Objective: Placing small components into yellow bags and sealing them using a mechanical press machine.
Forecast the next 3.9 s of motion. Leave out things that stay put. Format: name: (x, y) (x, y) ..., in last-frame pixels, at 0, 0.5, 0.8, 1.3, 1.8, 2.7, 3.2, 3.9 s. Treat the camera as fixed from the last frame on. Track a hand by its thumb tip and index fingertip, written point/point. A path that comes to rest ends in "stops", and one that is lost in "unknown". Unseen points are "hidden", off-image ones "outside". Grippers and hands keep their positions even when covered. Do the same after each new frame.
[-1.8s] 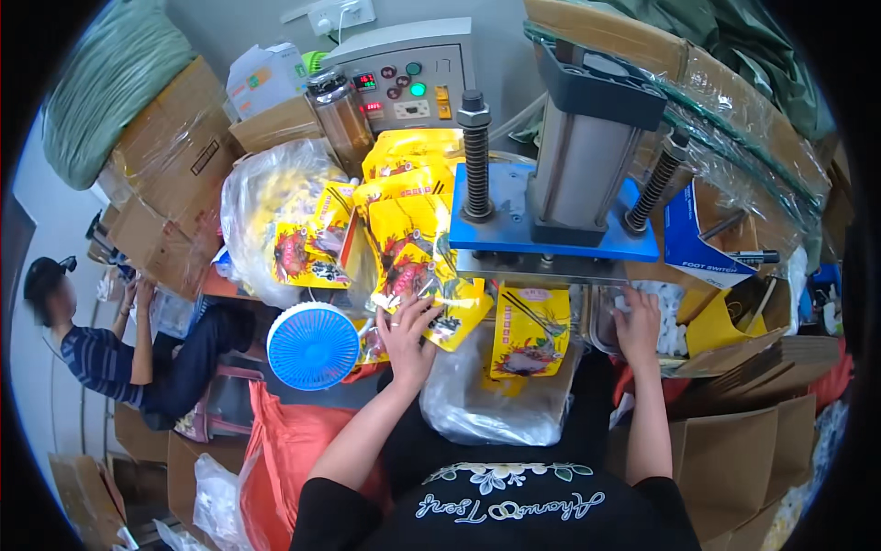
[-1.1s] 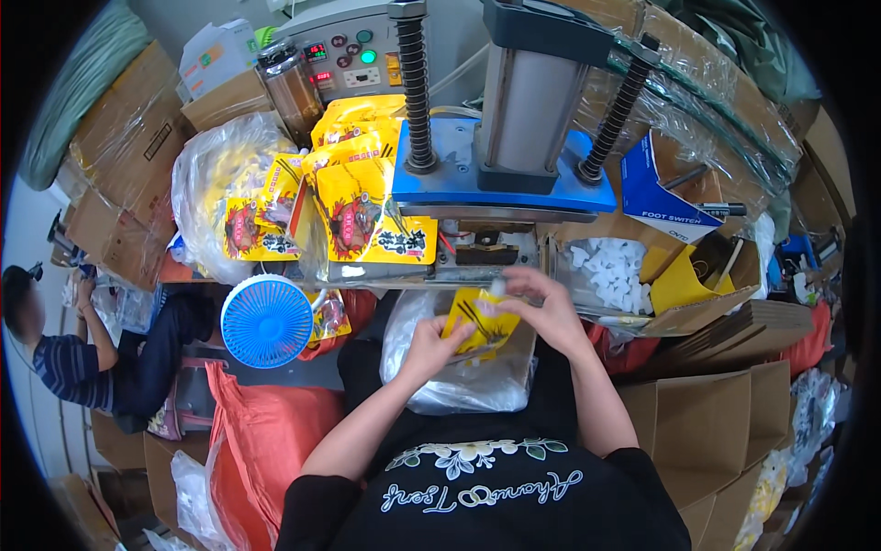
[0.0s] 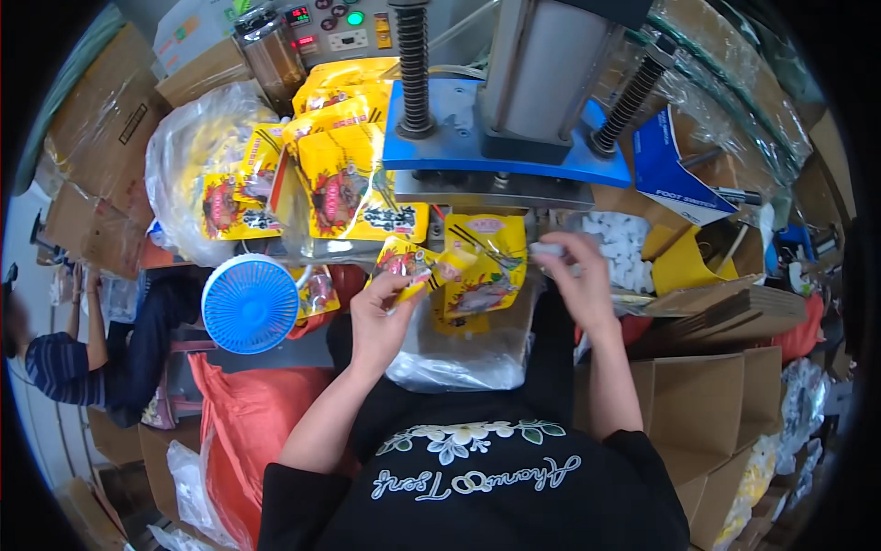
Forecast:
yellow printed pouch: (417, 267) (479, 281) (489, 272) (491, 271) hidden hidden hidden hidden
yellow printed pouch: (355, 186) (355, 186) (355, 186) (372, 230) (474, 310) (480, 267) (480, 267) hidden
yellow printed pouch: hidden hidden hidden hidden (370, 188) (358, 199) (423, 289) (476, 287)
small white plastic spout: (548, 251) (489, 224) hidden hidden hidden hidden hidden hidden
small white plastic spout: hidden hidden hidden (590, 245) (500, 292) hidden hidden hidden
small white plastic spout: hidden hidden hidden hidden hidden hidden (586, 250) (488, 229)
left hand: (417, 290)/(415, 282) (468, 272)/(469, 281) (472, 242)/(477, 253) (376, 263)/(375, 251) (458, 318)/(457, 311) (424, 247)/(397, 205) (448, 291)/(445, 280) (467, 277)/(469, 286)
right hand: (547, 260)/(549, 245) (541, 258)/(547, 232) (606, 268)/(612, 253) (590, 251)/(591, 236) (507, 292)/(504, 276) (602, 245)/(601, 240) (565, 251)/(563, 238) (540, 269)/(543, 244)

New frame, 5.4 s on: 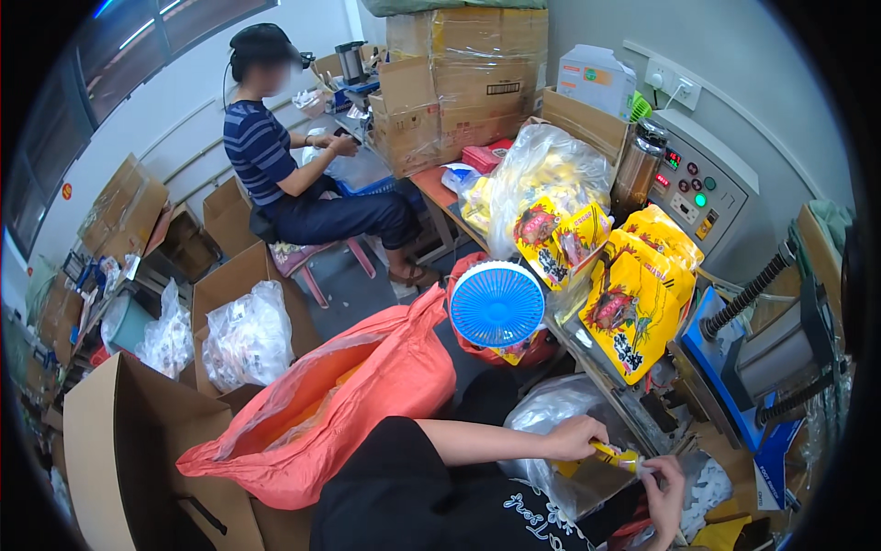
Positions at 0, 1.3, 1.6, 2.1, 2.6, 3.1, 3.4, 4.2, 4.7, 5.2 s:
yellow printed pouch: (614, 456) (638, 444) (633, 434) (633, 434) hidden hidden hidden hidden hidden hidden
yellow printed pouch: (630, 311) (630, 311) (630, 311) (623, 334) (646, 419) (620, 465) (636, 440) (643, 427) (643, 427) hidden
yellow printed pouch: hidden hidden hidden hidden (635, 318) (635, 318) (635, 318) (624, 337) (607, 427) (610, 428)
small white plastic spout: hidden hidden hidden hidden (696, 482) (641, 459) (659, 411) hidden hidden hidden
left hand: (597, 449)/(600, 442) (644, 417)/(637, 423) (638, 389)/(640, 359) (599, 380)/(617, 366) (629, 427)/(629, 421) (606, 463)/(597, 462) (629, 427)/(618, 434) (597, 381)/(614, 360) (620, 427)/(615, 427) (600, 430)/(595, 424)
right hand: (649, 475)/(651, 466) (697, 502)/(707, 496) (690, 475)/(700, 469) (697, 482)/(700, 479) (695, 480)/(709, 469) (639, 467)/(648, 452) (665, 462)/(680, 447) (685, 470)/(697, 457) (682, 473)/(694, 464) (676, 460)/(688, 453)

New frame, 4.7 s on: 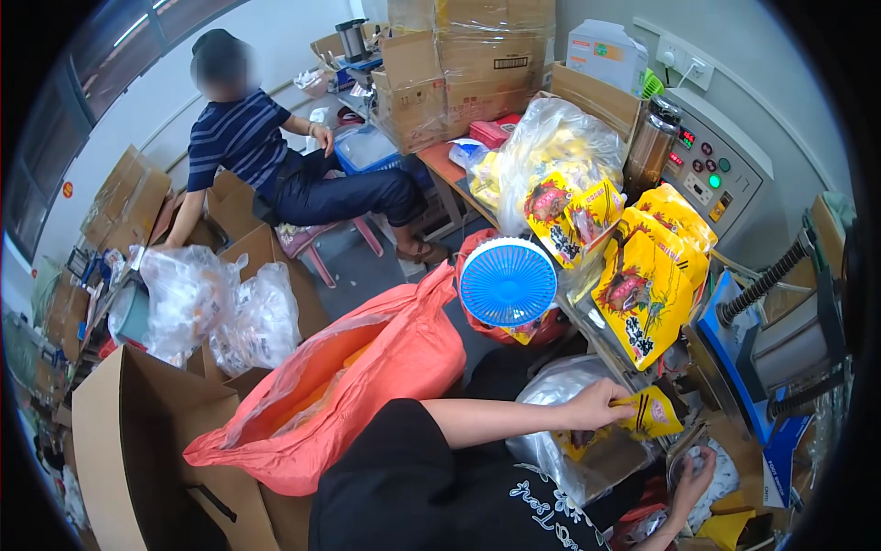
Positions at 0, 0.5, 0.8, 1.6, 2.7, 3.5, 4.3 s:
yellow printed pouch: (618, 412) (621, 412) (624, 441) (657, 411) hidden hidden hidden
yellow printed pouch: (644, 300) (644, 300) (644, 300) (642, 299) (625, 443) (653, 403) hidden
yellow printed pouch: hidden hidden hidden hidden (649, 301) (634, 290) (625, 440)
small white plastic spout: (695, 459) (693, 443) (644, 437) hidden hidden hidden hidden
small white plastic spout: hidden hidden hidden (686, 465) (649, 442) hidden hidden
left hand: (631, 412)/(626, 411) (611, 414)/(605, 407) (606, 436)/(603, 433) (638, 361)/(644, 333) (605, 438)/(600, 436) (620, 355)/(635, 317) (611, 439)/(611, 435)
right hand: (690, 460)/(702, 453) (685, 448)/(698, 441) (644, 441)/(652, 434) (681, 464)/(693, 459) (636, 448)/(649, 439) (688, 459)/(694, 449) (656, 444)/(663, 432)

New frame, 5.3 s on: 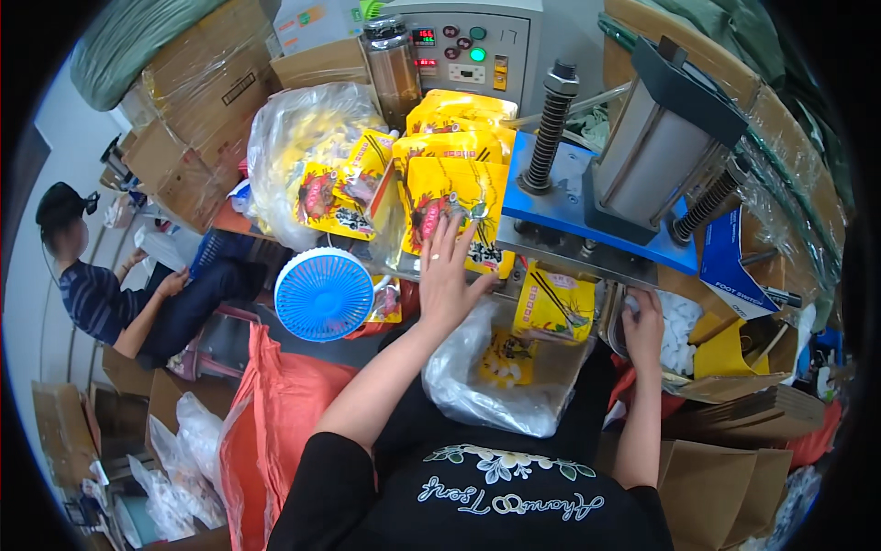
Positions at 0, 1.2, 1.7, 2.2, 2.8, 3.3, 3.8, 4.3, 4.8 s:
yellow printed pouch: (456, 216) (531, 346) (549, 326) (549, 319) hidden hidden hidden hidden hidden
yellow printed pouch: hidden (456, 219) (456, 219) (456, 242) (528, 359) (548, 321) (550, 323) hidden hidden
yellow printed pouch: hidden hidden hidden hidden (457, 218) (457, 218) (462, 269) (526, 353) (547, 320)
small white plastic spout: (630, 303) (563, 321) (563, 265) hidden hidden hidden hidden hidden hidden
small white plastic spout: hidden hidden hidden (639, 321) (556, 345) (562, 263) hidden hidden hidden
small white plastic spout: hidden hidden hidden hidden hidden hidden (642, 311) (553, 342) hidden
left hand: (494, 277)/(482, 239) (513, 349)/(510, 345) (544, 308)/(546, 316) (470, 301)/(470, 262) (513, 361)/(511, 355) (543, 301)/(546, 308) (460, 300)/(460, 279) (506, 356)/(505, 351) (542, 301)/(544, 309)
right hand: (631, 309)/(635, 294) (562, 328)/(567, 316) (649, 330)/(660, 318) (637, 330)/(643, 307) (550, 347)/(562, 336) (640, 307)/(644, 295) (639, 317)/(641, 302) (560, 347)/(559, 327) (663, 342)/(674, 331)

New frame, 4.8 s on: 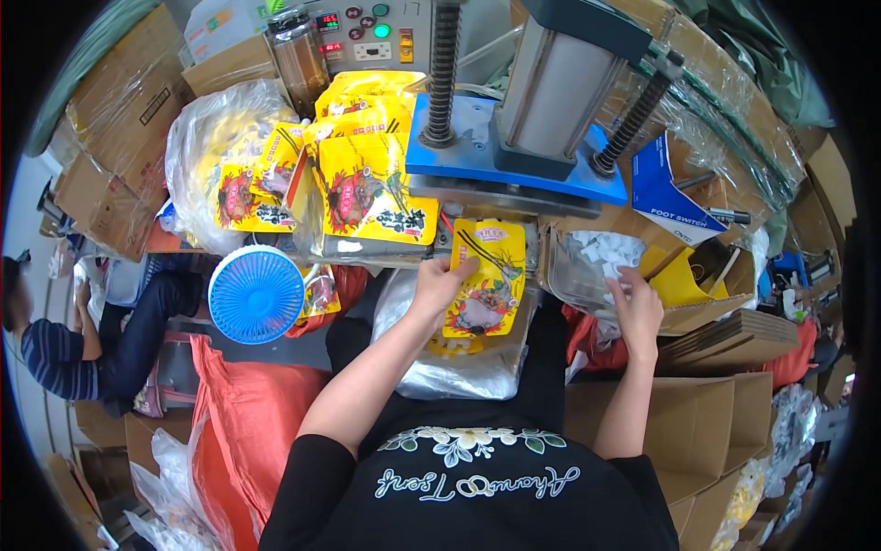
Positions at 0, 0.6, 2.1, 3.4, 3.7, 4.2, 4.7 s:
yellow printed pouch: (374, 190) (382, 227) (480, 279) hidden hidden hidden hidden
yellow printed pouch: hidden hidden (378, 231) (465, 281) (461, 275) hidden hidden
yellow printed pouch: hidden hidden hidden (380, 203) (375, 223) (386, 252) (475, 311)
left hand: (476, 260)/(480, 269) (384, 274)/(385, 253) (390, 280)/(386, 243) (454, 253)/(456, 257) (378, 271)/(378, 236) (378, 269)/(374, 268) (449, 313)/(443, 312)
right hand: (611, 282)/(621, 270) (586, 275)/(588, 263) (579, 276)/(581, 261) (610, 294)/(618, 280) (571, 278)/(573, 271) (581, 270)/(583, 261) (513, 299)/(523, 293)

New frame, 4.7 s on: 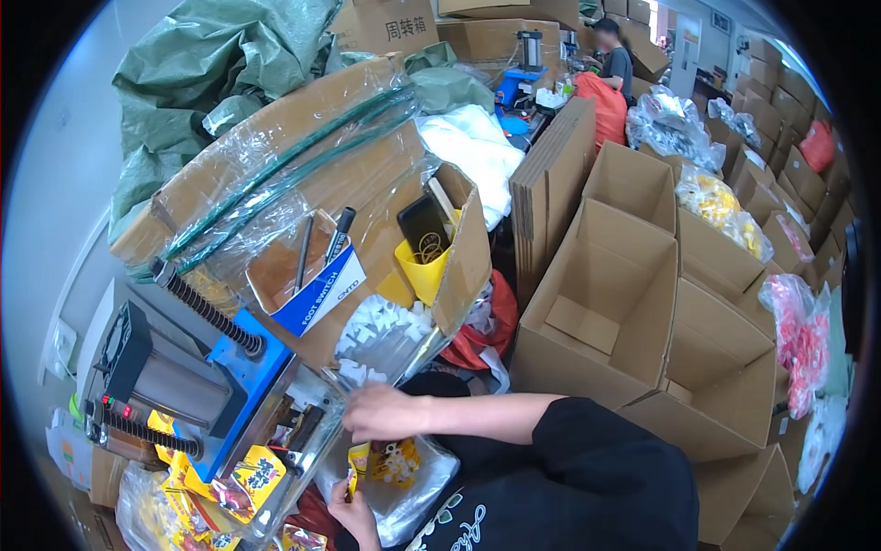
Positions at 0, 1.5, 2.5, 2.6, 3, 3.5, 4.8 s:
yellow printed pouch: (358, 466) (332, 453) hidden hidden hidden hidden hidden
yellow printed pouch: (245, 482) (239, 487) (337, 444) (340, 449) (338, 440) hidden hidden
yellow printed pouch: hidden hidden (237, 475) (237, 475) (266, 479) (362, 475) (330, 447)
yellow printed pouch: hidden hidden hidden hidden hidden (230, 480) (310, 481)
small white plastic spout: hidden hidden hidden hidden (384, 358) (355, 460) hidden
left hand: (356, 478)/(355, 481) (290, 499)/(278, 494) (319, 443)/(330, 440) (315, 448)/(324, 444) (299, 503)/(285, 495) (370, 487)/(370, 485) (323, 495)/(322, 494)
right hand: (358, 438)/(359, 426) (384, 319)/(372, 309) (380, 374)/(375, 363) (389, 381)/(379, 373) (384, 365)/(378, 359) (358, 464)/(350, 457) (349, 411)/(343, 403)

